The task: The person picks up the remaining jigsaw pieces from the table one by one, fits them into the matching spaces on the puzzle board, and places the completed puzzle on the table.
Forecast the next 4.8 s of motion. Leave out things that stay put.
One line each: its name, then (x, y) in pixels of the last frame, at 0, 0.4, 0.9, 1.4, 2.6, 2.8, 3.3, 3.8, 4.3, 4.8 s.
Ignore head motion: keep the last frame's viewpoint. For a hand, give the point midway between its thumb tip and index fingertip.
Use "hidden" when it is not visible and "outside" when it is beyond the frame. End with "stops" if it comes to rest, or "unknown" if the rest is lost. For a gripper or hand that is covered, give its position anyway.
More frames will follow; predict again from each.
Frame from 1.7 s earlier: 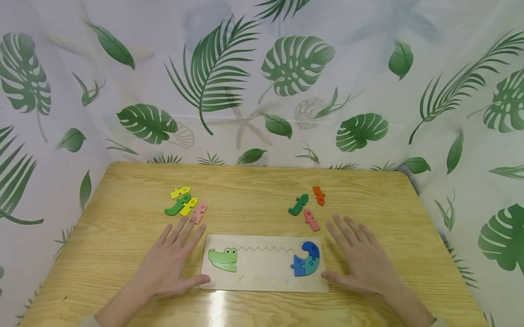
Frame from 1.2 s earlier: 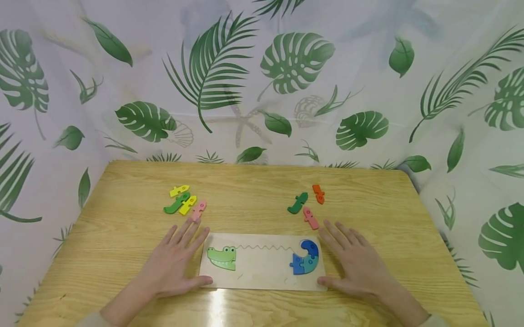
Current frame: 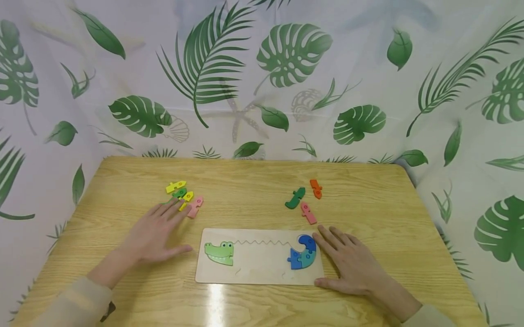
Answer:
yellow jigsaw piece: (176, 186) (176, 186) (176, 186) (176, 186) (176, 186) (176, 186) (174, 185) (168, 186) (164, 188) (161, 190)
left hand: (205, 221) (197, 209) (190, 199) (186, 189) (188, 184) (189, 184) (188, 185) (182, 186) (179, 189) (176, 191)

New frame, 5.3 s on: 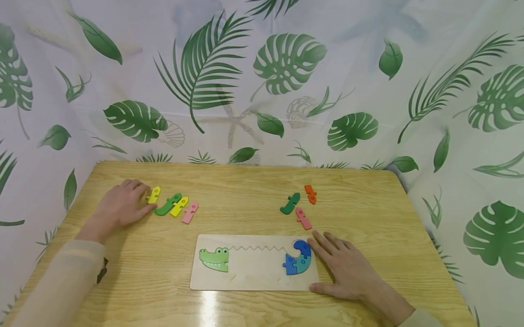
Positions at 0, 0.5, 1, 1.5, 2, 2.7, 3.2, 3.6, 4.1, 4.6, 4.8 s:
yellow jigsaw piece: (154, 195) (154, 194) (155, 194) (154, 193) (153, 194) (150, 195) (155, 200) (161, 206) (170, 211) (182, 217) (187, 220)
left hand: (170, 194) (174, 191) (175, 190) (175, 190) (174, 191) (171, 193) (176, 197) (180, 202) (188, 206) (199, 212) (204, 215)

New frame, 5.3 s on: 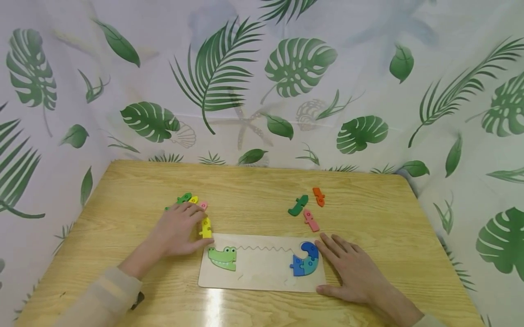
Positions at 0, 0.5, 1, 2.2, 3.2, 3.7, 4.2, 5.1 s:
yellow jigsaw piece: (206, 228) (213, 235) (223, 242) (235, 255) (239, 256) stops
left hand: (222, 223) (229, 229) (237, 235) (250, 248) (253, 250) stops

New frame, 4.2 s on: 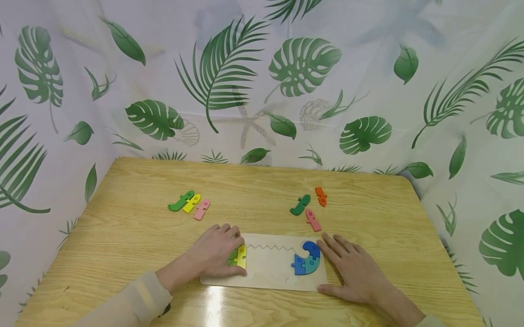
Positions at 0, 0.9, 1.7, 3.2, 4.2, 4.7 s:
left hand: (255, 250) (255, 251) (254, 250) (236, 232) (216, 213) (209, 205)

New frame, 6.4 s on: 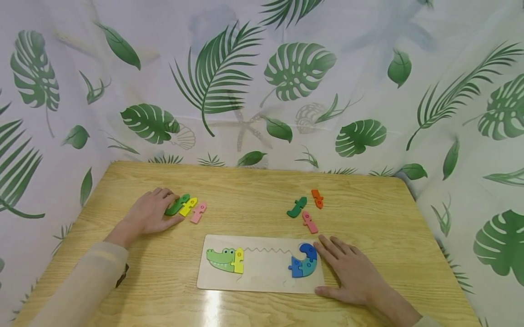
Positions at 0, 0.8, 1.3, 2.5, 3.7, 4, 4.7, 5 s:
green curved jigsaw piece: (178, 205) (173, 209) (172, 212) (171, 215) stops
left hand: (196, 204) (190, 207) (188, 208) (188, 211) (191, 207) (191, 207) stops

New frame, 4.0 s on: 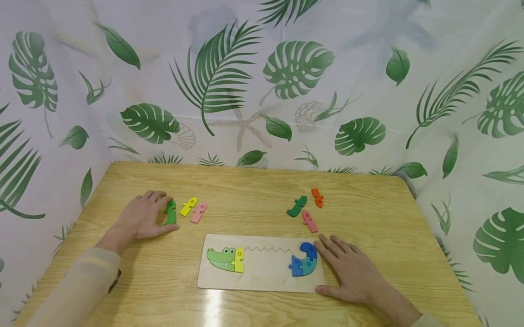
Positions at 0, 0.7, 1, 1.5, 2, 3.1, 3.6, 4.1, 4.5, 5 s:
green curved jigsaw piece: (171, 213) (169, 214) (170, 215) (174, 218) (185, 222) (204, 232) (213, 238) (221, 242) (227, 244) (232, 247)
left hand: (191, 207) (189, 208) (189, 210) (193, 212) (202, 215) (221, 224) (229, 230) (236, 235) (242, 236) (247, 239)

